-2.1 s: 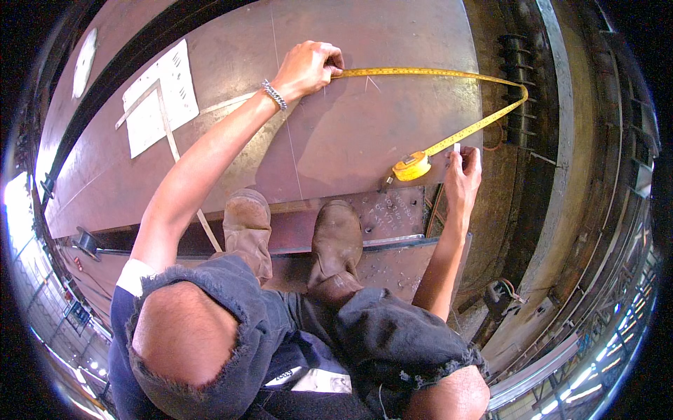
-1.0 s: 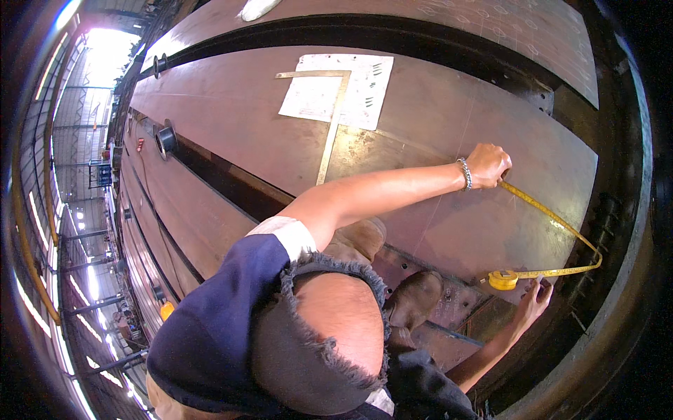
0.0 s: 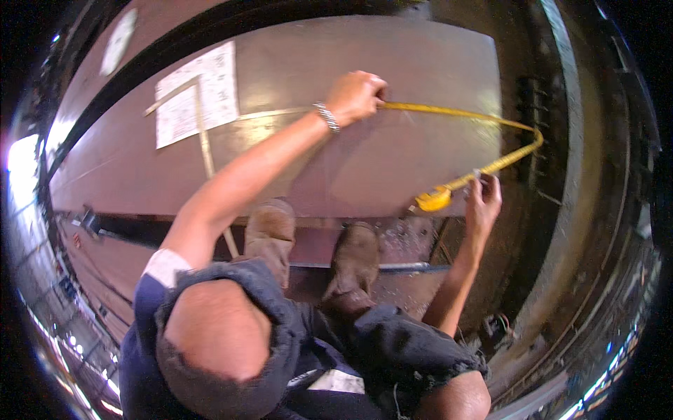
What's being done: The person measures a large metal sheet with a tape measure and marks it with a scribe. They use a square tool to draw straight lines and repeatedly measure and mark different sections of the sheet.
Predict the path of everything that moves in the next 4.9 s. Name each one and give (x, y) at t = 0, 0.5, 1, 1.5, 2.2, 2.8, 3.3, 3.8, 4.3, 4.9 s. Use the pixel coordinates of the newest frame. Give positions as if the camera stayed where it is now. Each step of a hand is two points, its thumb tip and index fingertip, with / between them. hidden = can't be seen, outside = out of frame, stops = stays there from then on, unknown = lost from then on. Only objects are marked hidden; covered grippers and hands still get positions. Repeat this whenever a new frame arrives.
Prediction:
white chalk marking stick: (476, 174) (473, 176) (482, 146) (481, 124) (479, 122) (479, 122) (479, 124) (480, 122) (480, 121) hidden
right hand: (476, 177)/(475, 176) (472, 179)/(472, 178) (483, 153)/(485, 150) (482, 132)/(486, 126) (480, 130)/(484, 124) (480, 130)/(484, 123) (481, 131)/(483, 128) (483, 129)/(486, 121) (480, 127)/(484, 123) (501, 121)/(504, 110)

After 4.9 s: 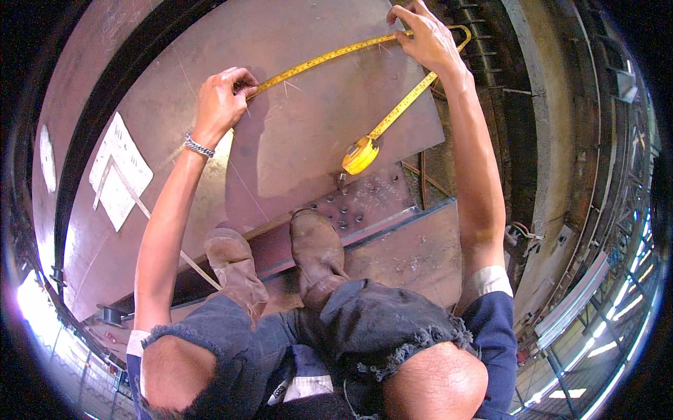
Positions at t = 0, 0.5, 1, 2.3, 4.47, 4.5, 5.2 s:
left hand: (251, 89)/(251, 84) (249, 89)/(249, 85) (246, 90)/(249, 84) (242, 92)/(245, 86) (250, 88)/(251, 86) (249, 88)/(251, 86) (169, 89)/(170, 87)
right hand: (404, 33)/(401, 18) (401, 38)/(396, 30) (396, 36)/(396, 28) (390, 35)/(393, 27) (353, 142)/(385, 145) (352, 141)/(385, 144) (347, 167)/(361, 154)

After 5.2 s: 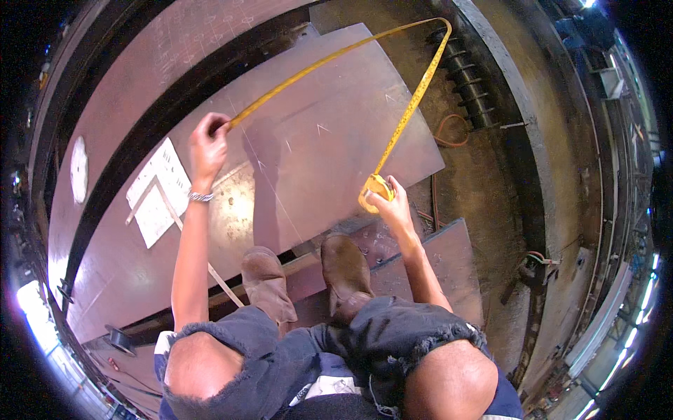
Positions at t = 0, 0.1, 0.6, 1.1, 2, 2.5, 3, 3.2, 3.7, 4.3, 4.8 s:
yellow tape measure: (375, 192) (368, 195) (370, 233) (366, 248) hidden hidden hidden hidden hidden hidden hidden
white chalk marking stick: hidden hidden hidden hidden hidden hidden hidden hidden (338, 243) (353, 234) (353, 225)
metal L-shaped square: (177, 220) (177, 220) (177, 220) (177, 220) (185, 228) (175, 132) (258, 144) (267, 147) (271, 147) (288, 139) (284, 141)
left hand: (225, 124)/(225, 122) (181, 140)/(180, 139) (78, 217)/(75, 214) (190, 236)/(183, 217) (236, 290)/(233, 291) (240, 228)/(239, 222) (299, 209)/(294, 213) (254, 167)/(249, 167) (197, 113)/(193, 107) (211, 101)/(211, 98) (205, 104)/(202, 102)
right hand: (367, 195)/(378, 187) (357, 201)/(363, 187) (367, 236)/(365, 230) (360, 250)/(369, 239) (423, 272)/(440, 268) (291, 240)/(298, 228) (313, 247)/(311, 246) (323, 252)/(322, 253) (322, 250)/(325, 255) (341, 237)/(354, 228) (339, 230)/(350, 227)

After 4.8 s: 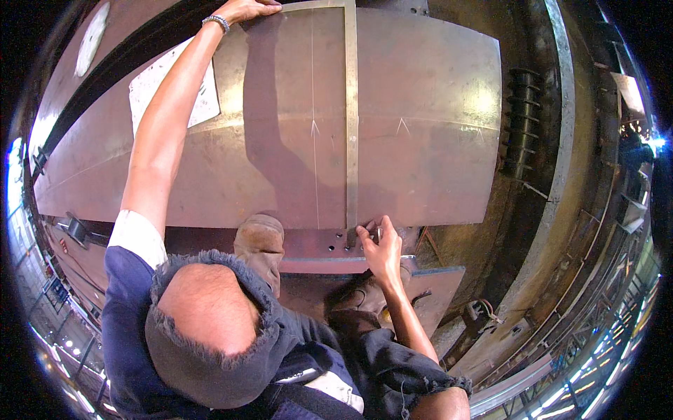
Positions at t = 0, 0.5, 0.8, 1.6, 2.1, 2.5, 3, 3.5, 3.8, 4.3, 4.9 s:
white chalk marking stick: (377, 231) (390, 232) (512, 224) (368, 23) (364, 11) (359, 9) (363, 185) (410, 247) (516, 302) (466, 298) (460, 296)
metal L-shaped square: (352, 105) (353, 107) (350, 102) (357, 102) (358, 101) (359, 98) (356, 107) (363, 110) (359, 107) (397, 109) (387, 106)
left hand: (276, 11)/(273, 7) (278, 9)/(273, 6) (273, 8)/(270, 5) (285, 12)/(283, 10) (287, 12)/(286, 10) (289, 11)/(285, 9) (282, 9)/(280, 7) (288, 10)/(284, 8) (288, 8)/(285, 6) (321, 4)/(318, 4) (311, 7)/(313, 2)
right hand: (361, 228)/(373, 230) (375, 235)/(387, 233) (502, 232)/(511, 225) (378, 33)/(382, 21) (368, 26)/(373, 29) (363, 22)/(369, 25) (367, 204)/(372, 203) (404, 266)/(418, 260) (509, 317)/(514, 314) (463, 311)/(466, 310) (461, 308)/(462, 308)

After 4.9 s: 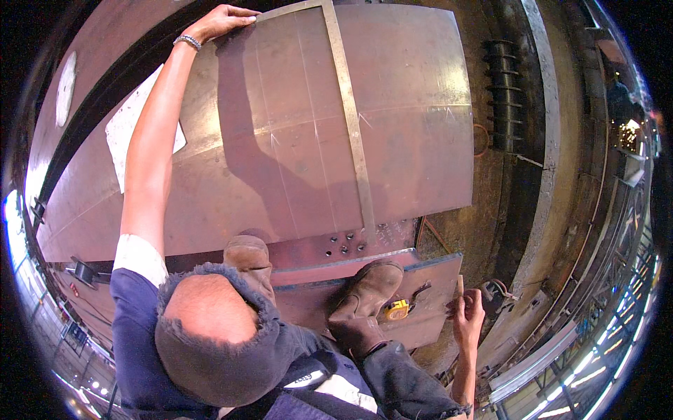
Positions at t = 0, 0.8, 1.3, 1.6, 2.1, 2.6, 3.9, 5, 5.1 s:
white chalk marking stick: (460, 285) (455, 285) (454, 287) (455, 284) (460, 274) (401, 39) (343, 17) (381, 234) (382, 235)
right hand: (462, 297)/(464, 296) (458, 296)/(459, 296) (458, 297)/(458, 298) (460, 295)/(461, 295) (463, 288)/(466, 285) (414, 67)/(414, 51) (348, 31)/(354, 29) (385, 245)/(382, 234) (384, 242)/(380, 233)

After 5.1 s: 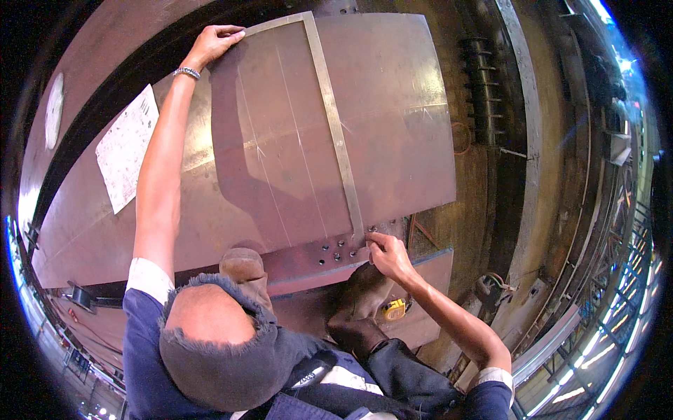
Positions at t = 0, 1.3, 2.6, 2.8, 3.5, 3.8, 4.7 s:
white chalk marking stick: (370, 237) (533, 282) (404, 214) (394, 218) (462, 226) (442, 220) (425, 221)
metal L-shaped square: (331, 112) (446, 146) (374, 89) (353, 91) (491, 103) (437, 93) (395, 91)
left hand: (241, 35)/(239, 30) outside (276, 23)/(273, 12) (250, 26)/(249, 15) (443, 3)/outside outside (301, 18)/(303, 8)
right hand: (373, 244)/(368, 236) (526, 305)/(537, 282) (390, 218)/(392, 224) (379, 221)/(385, 230) (449, 221)/(446, 227) (430, 217)/(426, 223) (413, 224)/(413, 230)

